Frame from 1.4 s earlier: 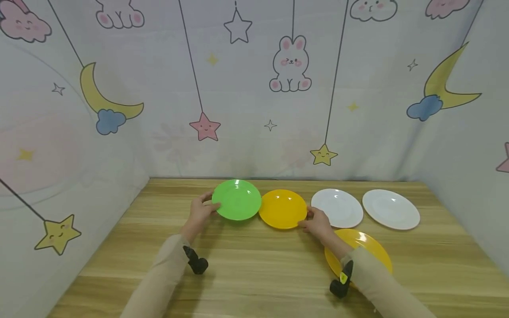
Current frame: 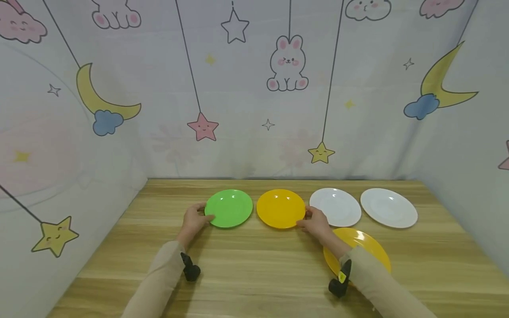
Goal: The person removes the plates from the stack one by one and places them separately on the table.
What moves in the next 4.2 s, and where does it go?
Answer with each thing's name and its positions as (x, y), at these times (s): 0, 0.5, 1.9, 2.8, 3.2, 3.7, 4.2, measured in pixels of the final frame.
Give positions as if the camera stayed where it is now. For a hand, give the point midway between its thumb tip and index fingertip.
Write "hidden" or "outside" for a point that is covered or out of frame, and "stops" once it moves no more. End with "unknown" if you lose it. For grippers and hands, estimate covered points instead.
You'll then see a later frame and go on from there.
left hand: (207, 210) (206, 210) (251, 202) (256, 208) (258, 208) (259, 208) (257, 203)

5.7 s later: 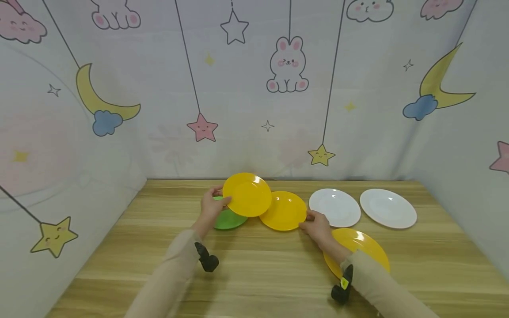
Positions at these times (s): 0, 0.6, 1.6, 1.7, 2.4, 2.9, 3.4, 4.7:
small yellow plate: (247, 194) (232, 197) (198, 199) (194, 199) (175, 202) (172, 205) (178, 207) (179, 211)
left hand: (225, 192) (209, 194) (175, 199) (171, 199) (154, 206) (152, 210) (157, 214) (159, 220)

